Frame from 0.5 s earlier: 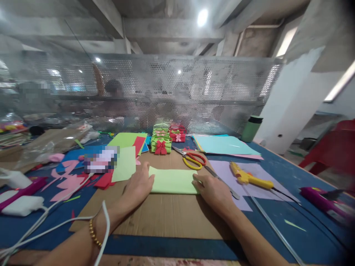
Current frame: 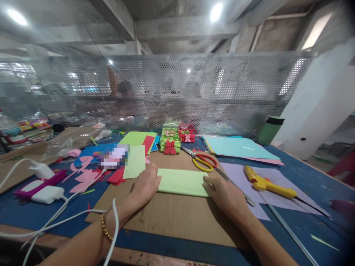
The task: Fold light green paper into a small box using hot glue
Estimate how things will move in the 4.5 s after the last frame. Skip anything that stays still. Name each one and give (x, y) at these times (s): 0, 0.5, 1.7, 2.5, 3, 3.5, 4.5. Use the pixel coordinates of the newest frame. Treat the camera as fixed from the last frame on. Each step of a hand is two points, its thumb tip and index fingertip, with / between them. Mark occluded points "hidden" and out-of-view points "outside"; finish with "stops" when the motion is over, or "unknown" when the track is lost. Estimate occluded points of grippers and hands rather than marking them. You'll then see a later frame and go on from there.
left hand: (157, 176)/(156, 173) (158, 175)/(157, 173) (160, 177)/(160, 181) (175, 187)/(163, 177) (175, 187)/(162, 178) (178, 189)/(176, 186) unknown
right hand: (207, 184)/(206, 186) (207, 185)/(206, 188) (208, 184)/(208, 189) (181, 208)/(182, 210) (225, 208)/(225, 217) (198, 206)/(197, 212) (198, 205)/(195, 208)

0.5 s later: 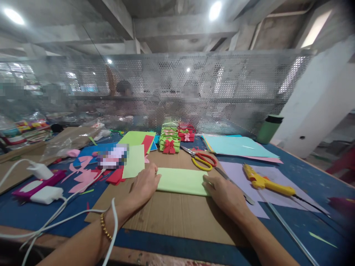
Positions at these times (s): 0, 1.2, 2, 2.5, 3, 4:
left hand: (157, 175)/(156, 172) (159, 176)/(160, 180) (175, 186)/(162, 177) (174, 186)/(162, 177) (177, 188)/(175, 185) unknown
right hand: (206, 183)/(206, 186) (207, 183)/(207, 187) (181, 207)/(181, 208) (224, 206)/(224, 215) (197, 204)/(196, 211) (197, 204)/(194, 206)

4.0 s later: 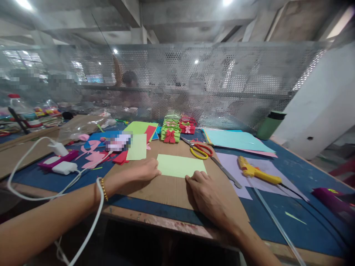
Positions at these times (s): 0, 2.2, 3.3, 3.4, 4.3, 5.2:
large light green paper sheet: (180, 166) (182, 168) (182, 168) (182, 168) (176, 181) (176, 183)

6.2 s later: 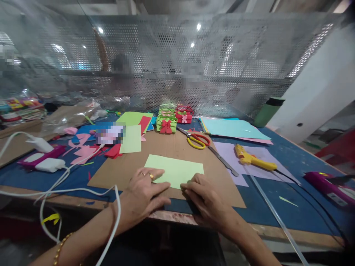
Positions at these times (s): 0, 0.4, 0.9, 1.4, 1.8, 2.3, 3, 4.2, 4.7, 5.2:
large light green paper sheet: (174, 171) (175, 170) (175, 171) (173, 171) (173, 170) (174, 171) (175, 174) (173, 166) (177, 195) (176, 169)
left hand: (169, 195)/(169, 185) (173, 183)/(161, 188) (160, 183)/(153, 185) (136, 177)/(127, 180) (159, 187)/(167, 191) (158, 188)/(167, 192) (158, 186)/(170, 190) (158, 160)/(164, 144) (146, 212)/(161, 212) (150, 189)/(165, 179)
right hand: (186, 191)/(182, 194) (187, 190)/(182, 193) (187, 190)/(182, 193) (188, 190)/(183, 193) (181, 200)/(174, 189) (182, 210)/(181, 198) (220, 205)/(206, 205) (192, 156)/(189, 158) (213, 224)/(201, 216) (206, 194)/(193, 190)

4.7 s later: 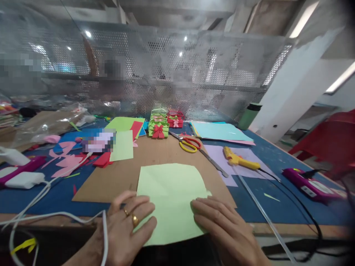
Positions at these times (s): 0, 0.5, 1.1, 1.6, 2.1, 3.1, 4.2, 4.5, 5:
large light green paper sheet: (172, 201) (170, 174) (170, 170) stops
left hand: (140, 223)/(156, 221) (144, 196)/(159, 185) (150, 179)/(150, 174) (147, 179)/(141, 184) (147, 178)/(139, 186) (141, 175)/(140, 182) (139, 176)/(139, 181) (140, 175)/(139, 181) (141, 179)/(154, 172)
right hand: (208, 228)/(196, 220) (199, 197)/(188, 194) (196, 177)/(202, 180) (199, 177)/(201, 170) (200, 178)/(202, 168) (198, 174)/(201, 169) (197, 175)/(201, 171) (197, 175)/(201, 170) (199, 177)/(200, 171)

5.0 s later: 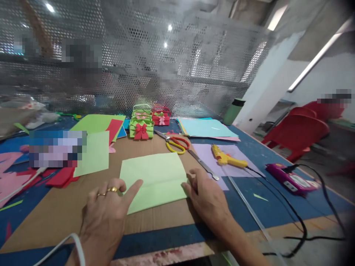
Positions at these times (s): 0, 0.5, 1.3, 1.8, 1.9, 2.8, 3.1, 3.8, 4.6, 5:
left hand: (118, 196)/(136, 183) (121, 199)/(155, 190) (124, 200)/(156, 189) (131, 200)/(153, 191) (131, 200)/(153, 191) (133, 198)/(159, 192) (136, 199)/(159, 192) (134, 199)/(158, 191) (152, 215)/(158, 196) (157, 211)/(164, 196)
right hand: (188, 184)/(189, 175) (188, 183)/(189, 175) (189, 182)/(189, 175) (189, 182)/(189, 175) (188, 181)/(189, 175) (192, 179)/(191, 175) (164, 229)/(160, 211) (202, 202)/(198, 195) (172, 221)/(166, 198) (173, 221)/(167, 198)

